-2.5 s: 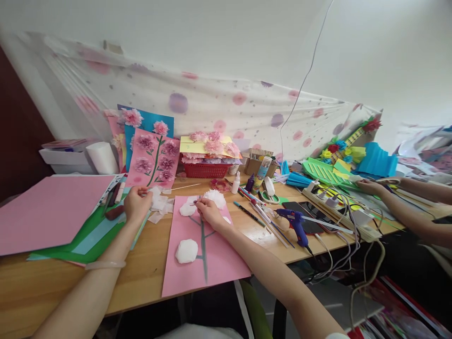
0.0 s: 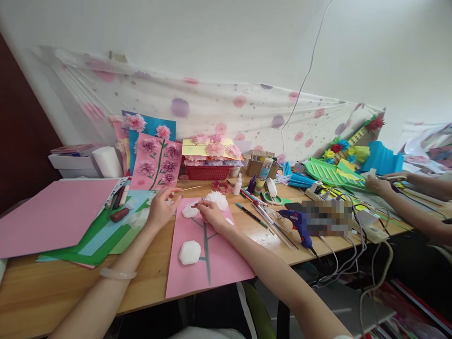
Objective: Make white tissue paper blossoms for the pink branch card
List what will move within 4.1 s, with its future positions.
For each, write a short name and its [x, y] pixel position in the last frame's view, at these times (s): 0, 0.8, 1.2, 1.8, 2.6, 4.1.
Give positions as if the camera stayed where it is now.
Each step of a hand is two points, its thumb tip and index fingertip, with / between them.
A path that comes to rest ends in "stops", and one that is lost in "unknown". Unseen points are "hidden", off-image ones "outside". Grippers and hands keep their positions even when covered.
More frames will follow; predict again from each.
thin white tissue layer: hidden hidden hidden [187, 200] [177, 200] hidden
left hand: [177, 197]/[178, 191] [193, 204]/[188, 207] [193, 205]/[188, 207] [184, 197]/[182, 197] [176, 200]/[174, 198] [190, 204]/[193, 201]
right hand: [198, 207]/[196, 208] [198, 203]/[199, 209] [198, 206]/[200, 208] [196, 208]/[193, 209] [198, 200]/[194, 205] [203, 202]/[198, 195]

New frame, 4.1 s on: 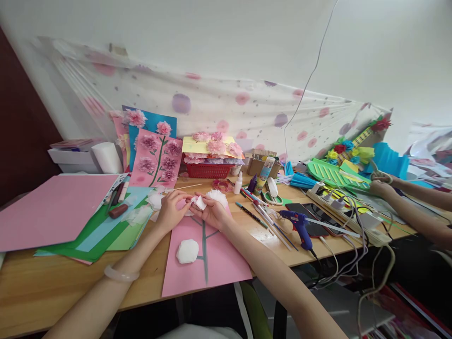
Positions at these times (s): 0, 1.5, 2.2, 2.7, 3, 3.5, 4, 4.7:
right hand: [202, 200]/[198, 194] [197, 205]/[195, 197] [193, 204]/[203, 207] [198, 200]/[202, 205] [197, 204]/[206, 207] [198, 204]/[203, 207] [196, 203]/[197, 206] [199, 200]/[198, 205]

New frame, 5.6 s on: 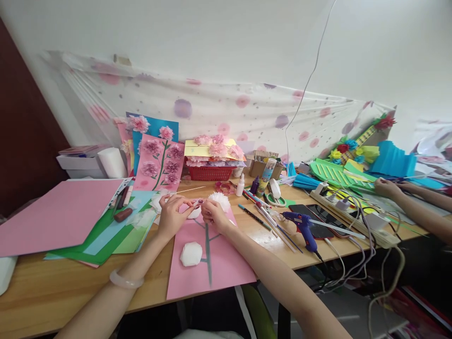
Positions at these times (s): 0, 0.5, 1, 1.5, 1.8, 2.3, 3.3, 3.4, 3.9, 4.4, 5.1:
right hand: [200, 204]/[203, 208] [200, 205]/[201, 207] [199, 205]/[202, 207] [200, 206]/[200, 207] [200, 204]/[200, 207] [199, 205]/[201, 207] [197, 206]/[198, 206] stops

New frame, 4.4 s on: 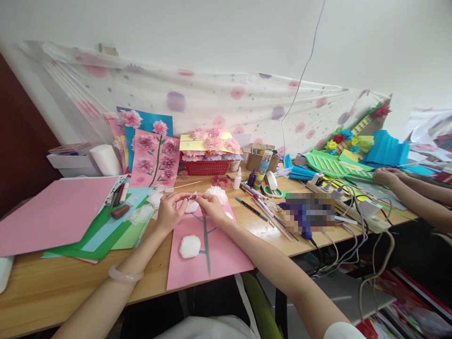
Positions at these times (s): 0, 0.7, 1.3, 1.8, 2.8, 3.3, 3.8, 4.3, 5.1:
thin white tissue layer: hidden hidden hidden hidden hidden hidden [187, 196] [188, 198] [160, 196]
left hand: [186, 199]/[192, 197] [188, 199]/[192, 198] [183, 196]/[184, 197] [188, 200]/[189, 199] [187, 199]/[190, 198] [186, 196]/[187, 195] [182, 193]/[182, 193] [182, 193]/[182, 193] [161, 192]/[162, 189]
right hand: [194, 197]/[192, 200] [192, 199]/[194, 202] [193, 200]/[196, 203] [194, 205]/[196, 205] [196, 202]/[195, 207] [196, 199]/[196, 207] [198, 198]/[193, 204] [195, 197]/[197, 206] [194, 200]/[200, 206]

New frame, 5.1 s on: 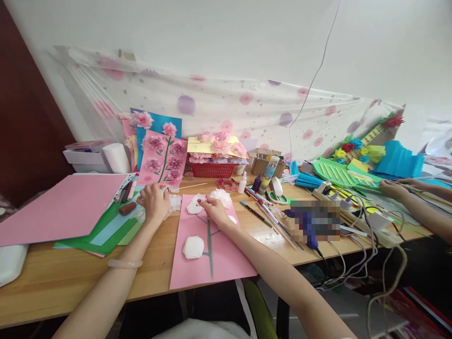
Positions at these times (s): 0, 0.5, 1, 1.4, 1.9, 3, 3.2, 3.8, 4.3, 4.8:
thin white tissue layer: hidden hidden hidden hidden hidden hidden [193, 202] [192, 200] [184, 194] hidden
left hand: [168, 192]/[168, 189] [195, 202]/[196, 202] [196, 202]/[194, 204] [196, 202]/[193, 205] [195, 201]/[196, 200] [193, 200]/[195, 199] [191, 198]/[192, 198] [188, 195]/[188, 195] [180, 192]/[181, 192] [198, 205]/[199, 198]

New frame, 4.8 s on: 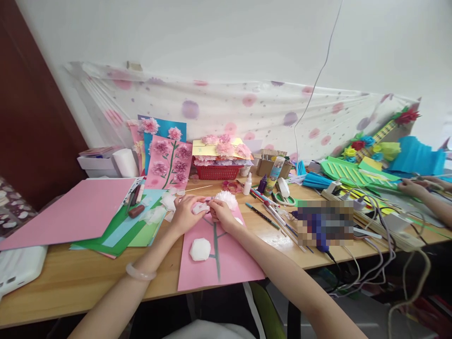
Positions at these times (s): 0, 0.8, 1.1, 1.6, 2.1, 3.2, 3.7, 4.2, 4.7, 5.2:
small stack of white tissue petals: [207, 202] [207, 202] [207, 203] [204, 202] [206, 202] [207, 203] [217, 202] [214, 194] [204, 203] [204, 204]
thin white tissue layer: hidden hidden hidden hidden [197, 200] [180, 205] [180, 205] hidden hidden hidden
left hand: [204, 208]/[204, 200] [202, 204]/[199, 206] [202, 205]/[199, 206] [198, 202]/[199, 199] [193, 198]/[192, 195] [177, 189]/[178, 181] unknown
right hand: [208, 203]/[212, 208] [209, 205]/[213, 208] [209, 206]/[212, 207] [203, 205]/[208, 207] [204, 208]/[208, 208] [208, 203]/[206, 207] [215, 198]/[215, 195] [211, 204]/[213, 195] [208, 205]/[209, 196] [208, 205]/[207, 197]

